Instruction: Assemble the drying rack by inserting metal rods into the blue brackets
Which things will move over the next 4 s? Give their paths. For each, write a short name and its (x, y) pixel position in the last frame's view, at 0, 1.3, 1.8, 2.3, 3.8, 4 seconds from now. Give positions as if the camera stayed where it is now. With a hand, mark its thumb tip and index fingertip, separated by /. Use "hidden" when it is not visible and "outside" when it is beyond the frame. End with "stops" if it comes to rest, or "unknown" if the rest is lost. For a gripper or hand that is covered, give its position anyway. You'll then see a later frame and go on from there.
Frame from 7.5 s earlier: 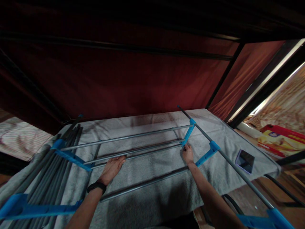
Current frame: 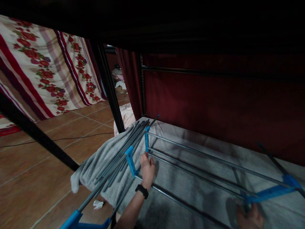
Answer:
gray metal rod: hidden hidden hidden (170, 117) (186, 181) (188, 180)

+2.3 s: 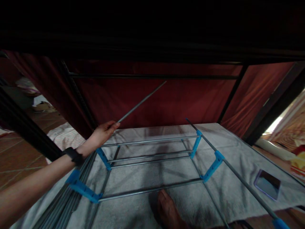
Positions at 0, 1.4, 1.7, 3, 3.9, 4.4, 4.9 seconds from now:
gray metal rod: (117, 123) (150, 172) (151, 170) (148, 161) (153, 175) (156, 175) (156, 174)
left hand: (120, 124)/(118, 129) (149, 174)/(149, 174) (151, 172)/(151, 170) (149, 161)/(148, 160) (150, 178)/(151, 177) stops
right hand: (156, 201)/(152, 199) (191, 157)/(192, 155) (195, 150)/(196, 152) (189, 147)/(191, 147) unknown

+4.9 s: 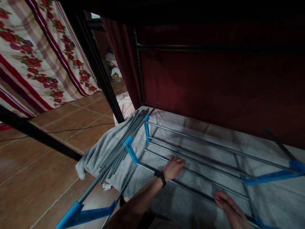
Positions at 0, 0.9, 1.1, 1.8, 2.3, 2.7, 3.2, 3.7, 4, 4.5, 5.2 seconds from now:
gray metal rod: (187, 169) (183, 165) (182, 163) (183, 165) (187, 170) (191, 169) (193, 167) (188, 160) (185, 155) (187, 154) (192, 150)
left hand: (182, 170)/(184, 169) (180, 166)/(183, 166) (181, 165)/(184, 165) (180, 166)/(184, 167) (182, 170)/(184, 170) (168, 162)/(171, 161) (166, 156)/(170, 158) (162, 152)/(165, 151) (163, 151)/(165, 149) (166, 150)/(167, 148) (166, 144)/(169, 143)
right hand: (222, 202)/(216, 196) (210, 208)/(201, 193) (208, 207)/(200, 190) (220, 193)/(216, 178) (220, 187)/(217, 182) (224, 189)/(223, 185) (229, 188)/(230, 185) (229, 177)/(227, 174) (231, 169)/(227, 165) (234, 166)/(230, 163) (227, 165)/(223, 156)

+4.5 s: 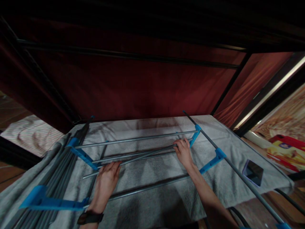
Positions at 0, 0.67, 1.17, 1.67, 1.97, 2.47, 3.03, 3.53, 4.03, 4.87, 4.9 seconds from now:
gray metal rod: (142, 157) (145, 152) (145, 150) (148, 150) (148, 151) (149, 149) stops
left hand: (119, 166)/(122, 163) (117, 161)/(122, 157) (105, 164)/(107, 158) (70, 158)/(85, 154) (70, 156)/(85, 157) (66, 154)/(82, 156) (66, 152)/(82, 156) (66, 154)/(81, 156) (66, 152)/(80, 158) (66, 147)/(79, 150) (65, 147)/(78, 150)
right hand: (176, 146)/(173, 145) (171, 148)/(167, 143) (171, 147)/(165, 144) (171, 149)/(164, 144) (171, 149)/(165, 145) (167, 150)/(161, 145) (104, 159)/(95, 157) (92, 160)/(87, 157) (90, 159)/(89, 159) (88, 156)/(88, 155) (88, 156)/(88, 155)

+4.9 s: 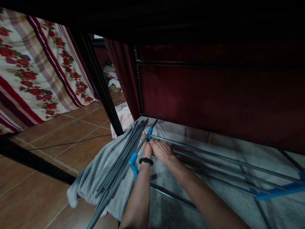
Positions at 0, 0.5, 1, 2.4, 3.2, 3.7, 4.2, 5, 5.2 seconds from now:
drying rack frame with blue brackets: (191, 184) (192, 184) (192, 185) hidden (201, 186) (198, 186) (194, 186) (191, 189) (191, 189)
gray metal rod: (205, 162) (209, 160) (210, 161) (204, 158) (198, 158) (198, 159) (200, 162) stops
left hand: (143, 130)/(148, 136) (143, 133)/(148, 138) (148, 137)/(150, 139) unknown
right hand: (154, 143)/(152, 142) (154, 145)/(153, 142) (155, 146)/(152, 144) (153, 146)/(153, 143) (256, 202)/(258, 197) (263, 189)/(266, 189) (252, 199)/(254, 188) (211, 176)/(199, 166) (211, 176)/(199, 166)

